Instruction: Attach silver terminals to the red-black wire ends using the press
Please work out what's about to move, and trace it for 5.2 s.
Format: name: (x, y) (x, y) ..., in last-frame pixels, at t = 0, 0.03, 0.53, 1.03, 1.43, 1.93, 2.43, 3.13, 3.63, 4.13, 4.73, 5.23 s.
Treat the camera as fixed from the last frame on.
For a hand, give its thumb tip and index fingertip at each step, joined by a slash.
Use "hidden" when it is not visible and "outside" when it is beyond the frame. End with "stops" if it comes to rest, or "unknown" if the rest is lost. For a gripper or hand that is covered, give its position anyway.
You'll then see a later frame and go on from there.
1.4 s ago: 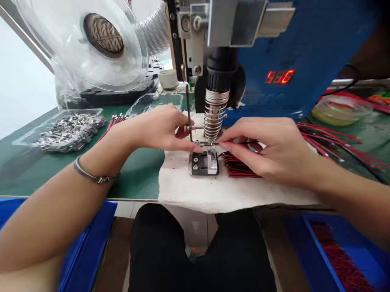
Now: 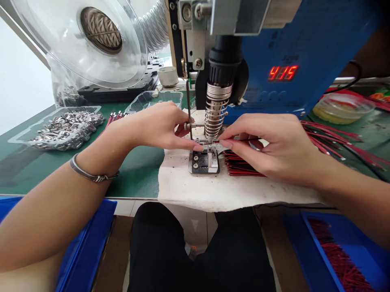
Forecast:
red-black wire with silver terminal: (235, 142) (235, 142) (236, 142) (235, 142) (234, 142) (234, 146) (233, 147) (234, 146) (235, 147) (235, 151) stops
right hand: (225, 140)/(219, 146) (225, 140)/(219, 146) (225, 141)/(220, 150) (223, 143)/(217, 151) (223, 143)/(216, 151) (223, 145)/(217, 155) (223, 147)/(217, 156) (223, 145)/(220, 153) (225, 146)/(221, 155) (224, 152)/(225, 160) stops

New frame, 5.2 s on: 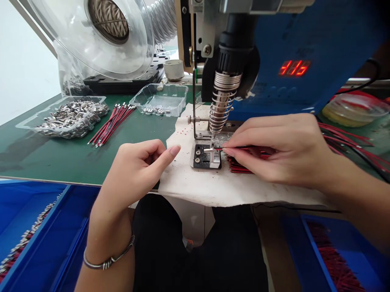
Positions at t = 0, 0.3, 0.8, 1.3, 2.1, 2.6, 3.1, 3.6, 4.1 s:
red-black wire with silver terminal: (238, 148) (235, 164) (234, 150) (235, 149) (226, 158) (227, 160) (228, 161) (234, 169) (225, 180)
left hand: (173, 152)/(155, 171) (174, 152)/(155, 171) (173, 152)/(155, 171) (173, 152)/(155, 172) (174, 152)/(155, 173) (174, 153)/(156, 173) (174, 152)/(155, 172) (236, 200)/(246, 208) (235, 191)/(229, 198)
right hand: (228, 145)/(226, 156) (230, 157)/(231, 172) (226, 148)/(226, 161) (227, 148)/(227, 158) (233, 150)/(217, 161) (233, 151)/(218, 162) (234, 152)/(220, 163) (230, 169)/(244, 182) (233, 171)/(236, 171)

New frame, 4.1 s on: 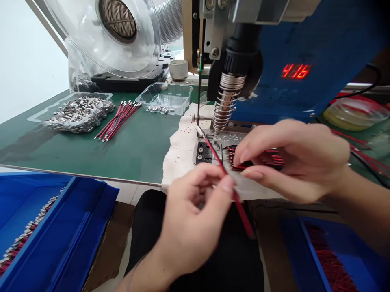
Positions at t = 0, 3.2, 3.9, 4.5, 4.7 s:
small silver terminal: hidden hidden (190, 151) (205, 142) (209, 140)
left hand: (236, 186)/(230, 191) (189, 135)/(189, 137) (194, 163)/(186, 157) (213, 159)/(186, 154) (215, 154)/(186, 151)
right hand: (234, 166)/(237, 166) (220, 144)/(224, 148) (221, 146)/(226, 155) (223, 143)/(229, 152) (219, 140)/(227, 149)

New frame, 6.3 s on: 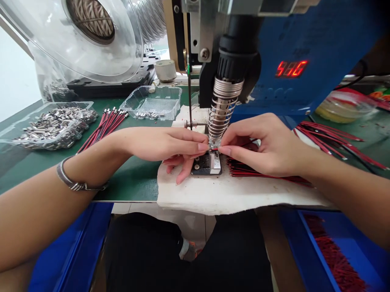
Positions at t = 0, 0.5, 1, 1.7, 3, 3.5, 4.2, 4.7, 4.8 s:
left hand: (209, 158)/(196, 164) (211, 160)/(195, 163) (214, 157)/(195, 166) (212, 154)/(190, 164) (210, 160)/(192, 155) (205, 161)/(192, 159) (208, 159)/(194, 160) (209, 153)/(190, 164) (210, 154)/(190, 164)

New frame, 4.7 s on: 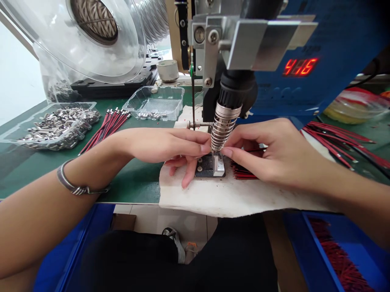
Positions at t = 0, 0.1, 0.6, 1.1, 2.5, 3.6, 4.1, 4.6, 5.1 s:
red-black wire with silver terminal: (225, 151) (225, 151) (226, 151) (240, 151) stops
left hand: (213, 155)/(193, 167) (214, 156)/(193, 166) (210, 163)/(195, 163) (218, 159)/(195, 166) (211, 127)/(177, 139) (204, 122)/(172, 131) (207, 125)/(173, 130) (211, 121)/(172, 132) (210, 124)/(178, 138)

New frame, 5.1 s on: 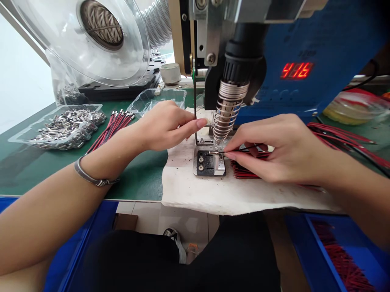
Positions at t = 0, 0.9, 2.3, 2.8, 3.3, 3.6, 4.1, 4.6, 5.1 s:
red-black wire with silver terminal: (240, 149) (239, 147) (241, 142) (241, 142) (241, 142) (241, 143) (241, 152) (251, 164) (224, 167)
small silver terminal: (213, 152) (212, 152) (214, 145) (214, 146) (214, 147) (214, 149) (216, 158) (223, 163) (186, 167)
left hand: (211, 124)/(180, 139) (210, 122)/(178, 136) (205, 122)/(177, 134) (206, 124)/(177, 135) (209, 125)/(178, 135) (214, 128)/(178, 136) (195, 124)/(171, 132) (276, 200)/(256, 206) (242, 168)/(245, 174)
right hand: (230, 152)/(233, 164) (227, 150)/(225, 161) (229, 143)/(227, 149) (229, 143)/(227, 150) (230, 142)/(229, 150) (232, 142)/(231, 153) (230, 148)/(231, 158) (227, 167)/(243, 177) (241, 172)/(231, 167)

